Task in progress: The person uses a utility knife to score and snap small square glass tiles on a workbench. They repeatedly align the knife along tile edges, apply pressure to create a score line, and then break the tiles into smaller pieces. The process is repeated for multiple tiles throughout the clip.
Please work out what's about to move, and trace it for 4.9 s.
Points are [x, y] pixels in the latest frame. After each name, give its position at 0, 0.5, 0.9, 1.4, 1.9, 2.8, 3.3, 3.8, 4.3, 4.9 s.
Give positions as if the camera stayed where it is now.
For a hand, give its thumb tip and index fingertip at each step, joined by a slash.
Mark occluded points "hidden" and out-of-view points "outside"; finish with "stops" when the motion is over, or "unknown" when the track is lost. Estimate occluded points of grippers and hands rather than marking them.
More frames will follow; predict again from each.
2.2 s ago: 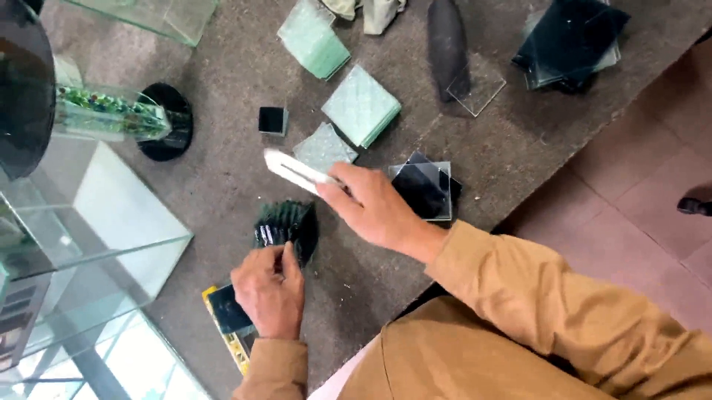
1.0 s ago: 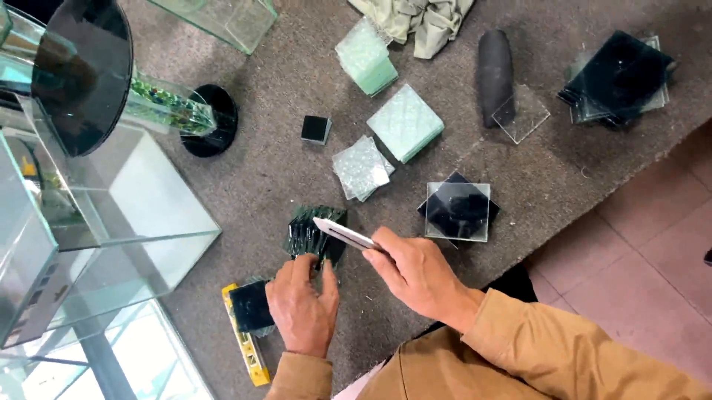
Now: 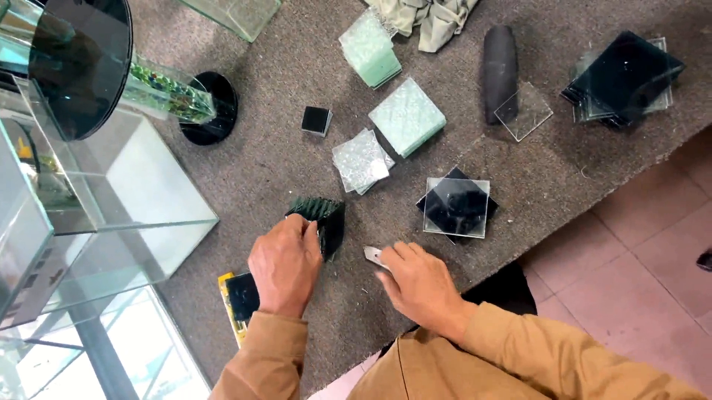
silver utility knife: [389, 264] [399, 269] [399, 269] [388, 267] [377, 265] [387, 262] [398, 258] [404, 260] [394, 245] [344, 222]
thin dark blade: hidden hidden hidden [319, 249] [323, 258] [329, 274] hidden hidden hidden hidden
left hand: [314, 226]/[304, 243] [307, 267]/[279, 203] [321, 257]/[304, 215] [311, 253]/[283, 229] [300, 295]/[297, 288] [332, 287]/[336, 286] [317, 275]/[317, 276] [323, 268]/[328, 283] [327, 268]/[333, 284] [343, 279]/[347, 282]
right hand: [382, 273]/[387, 268] [313, 205]/[336, 224] [325, 232]/[341, 235] [333, 264]/[348, 275] [341, 295]/[353, 300] [374, 271]/[383, 262] [412, 275]/[395, 260] [408, 274]/[409, 265] [387, 263]/[394, 256] [350, 240]/[352, 228]

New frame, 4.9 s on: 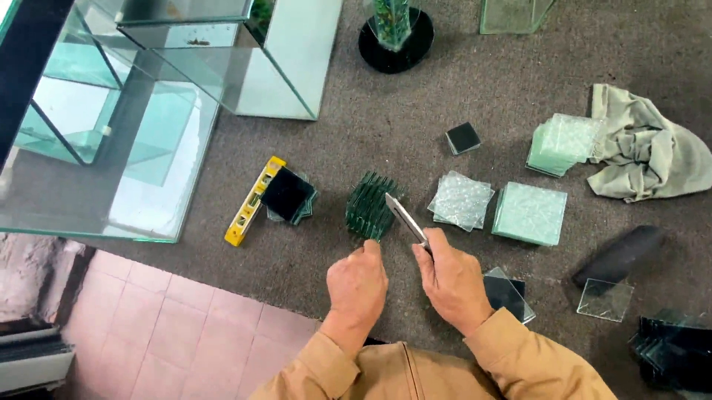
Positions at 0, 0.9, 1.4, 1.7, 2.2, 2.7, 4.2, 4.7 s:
silver utility knife: [412, 227] [416, 212] [402, 235] [390, 259] [393, 244] [396, 246] [392, 251] [395, 245]
left hand: [368, 260]/[372, 265] [363, 260]/[366, 260] [359, 260]/[365, 258] [370, 256]/[357, 270] [365, 256]/[356, 267] [365, 255]/[358, 263] [361, 263]/[361, 269] [361, 270]/[361, 270]
right hand: [417, 250]/[424, 242] [422, 245]/[429, 245] [415, 268]/[422, 265] [410, 283]/[412, 280] [414, 270]/[418, 272] [414, 272]/[414, 267] [412, 268]/[416, 265] [407, 264]/[416, 267]

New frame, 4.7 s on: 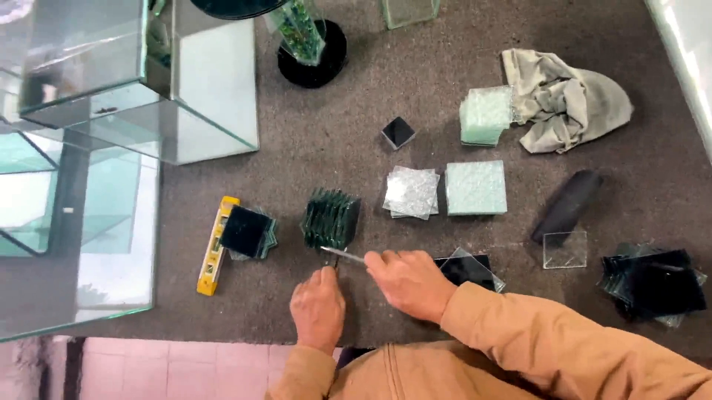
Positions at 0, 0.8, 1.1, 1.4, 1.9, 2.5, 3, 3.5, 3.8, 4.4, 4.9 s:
silver utility knife: [354, 257] [350, 260] [350, 259] [359, 262] [359, 266] [354, 270] [353, 270] [354, 272] [349, 280] [346, 274] [342, 281]
left hand: [332, 288]/[332, 288] [330, 280]/[332, 281] [330, 292]/[331, 288] [332, 277]/[331, 289] [336, 274]/[334, 285] [338, 277]/[335, 289] [339, 277]/[336, 293] [338, 278]/[337, 291] [340, 273]/[339, 278] [342, 273]/[339, 285] [345, 273]/[341, 275]
right hand: [368, 272]/[378, 273] [372, 276]/[372, 271] [377, 274]/[376, 268] [382, 275]/[388, 274] [376, 279]/[384, 278] [381, 283]/[377, 277] [387, 280]/[380, 278] [386, 280]/[378, 276] [379, 279]/[375, 280] stops

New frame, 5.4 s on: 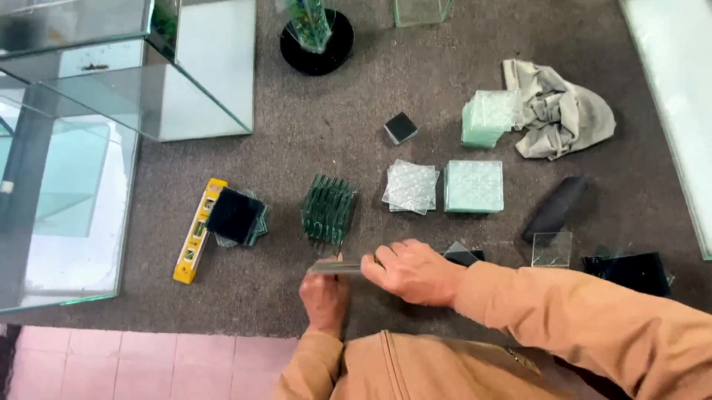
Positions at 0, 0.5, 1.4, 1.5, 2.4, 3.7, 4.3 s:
silver utility knife: [348, 267] [346, 263] [344, 288] [358, 254] [433, 224] [391, 191] [405, 173]
bundle of dark green glass tiles: [329, 209] [329, 209] [329, 209] [329, 209] [329, 209] [352, 175] [358, 173]
left hand: [338, 263]/[334, 267] [336, 265]/[335, 272] [345, 255]/[337, 259] [338, 253]/[336, 263] [363, 216]/[328, 156] [344, 158]/[345, 139] [359, 184]/[345, 197]
right hand: [389, 260]/[373, 258] [377, 259]/[373, 253] [383, 282]/[378, 277] [394, 277]/[400, 274] [440, 253]/[444, 265] [412, 216]/[411, 233] [422, 193]/[426, 202]

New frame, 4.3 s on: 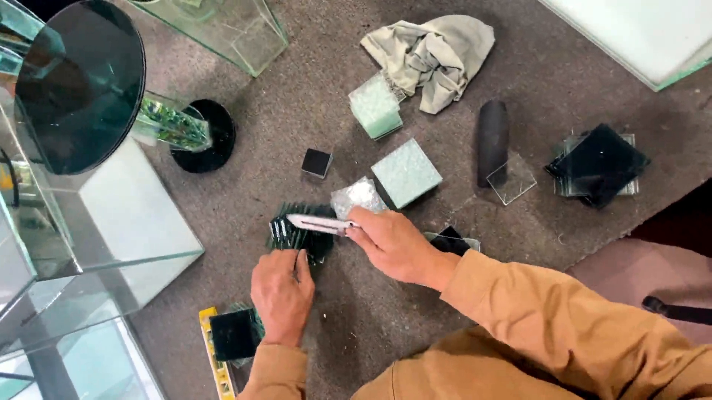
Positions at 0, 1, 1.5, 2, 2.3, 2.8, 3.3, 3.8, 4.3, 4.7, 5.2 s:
silver utility knife: [326, 224] [342, 252] [339, 281] [334, 295] [332, 296] [360, 281] [373, 307] [367, 314] [360, 322] stops
bundle of dark green glass tiles: [301, 234] [307, 261] [312, 258] [311, 261] [310, 257] [309, 259] [314, 254] [311, 260] [323, 262] [317, 258] [308, 260]
left hand: [302, 252]/[298, 271] [304, 290]/[298, 303] [305, 294]/[298, 311] [304, 295]/[299, 311] [303, 296]/[298, 312] [305, 293]/[297, 307] [309, 274]/[299, 293] [297, 286]/[285, 227] [313, 291]/[305, 247] [315, 288]/[294, 250] [317, 289]/[287, 264]
right hand: [352, 231]/[362, 235] [367, 277]/[369, 289] [367, 309]/[368, 309] [364, 320]/[366, 327] [362, 323]/[365, 327] [388, 320]/[378, 311] [407, 327]/[402, 317] [316, 283]/[336, 308] [321, 281]/[331, 289] [320, 285]/[335, 291] [324, 281]/[340, 285]

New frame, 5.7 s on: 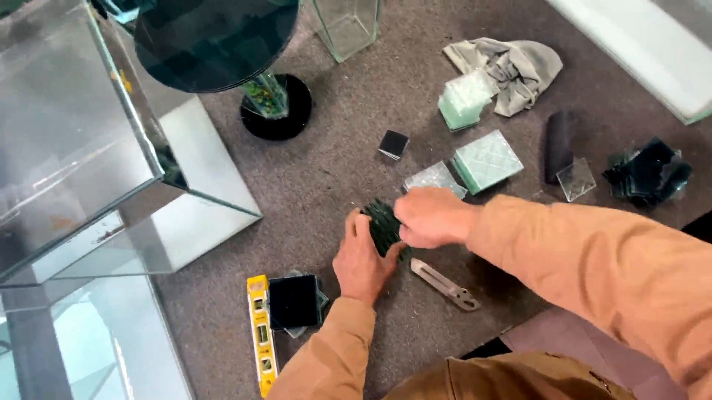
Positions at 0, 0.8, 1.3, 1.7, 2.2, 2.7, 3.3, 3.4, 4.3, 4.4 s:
silver utility knife: [445, 286] hidden hidden hidden [447, 277] [446, 289] [451, 169] [448, 191] [427, 186] [432, 208]
left hand: [403, 247]/[370, 224] [403, 246]/[369, 219] [399, 252]/[376, 220] [393, 250]/[372, 212] [433, 254]/[402, 257] [407, 235]/[408, 249] [404, 238]/[409, 254] [404, 237]/[409, 253] [406, 244]/[411, 262] [405, 246]/[410, 263]
right hand: [405, 226]/[419, 227] [418, 254]/[428, 256] [420, 258]/[426, 264] [412, 231]/[420, 237] [448, 288]/[453, 273] [456, 302]/[460, 298] [463, 179]/[461, 184] [454, 185]/[448, 190] [438, 198]/[444, 188] [439, 210]/[442, 202]

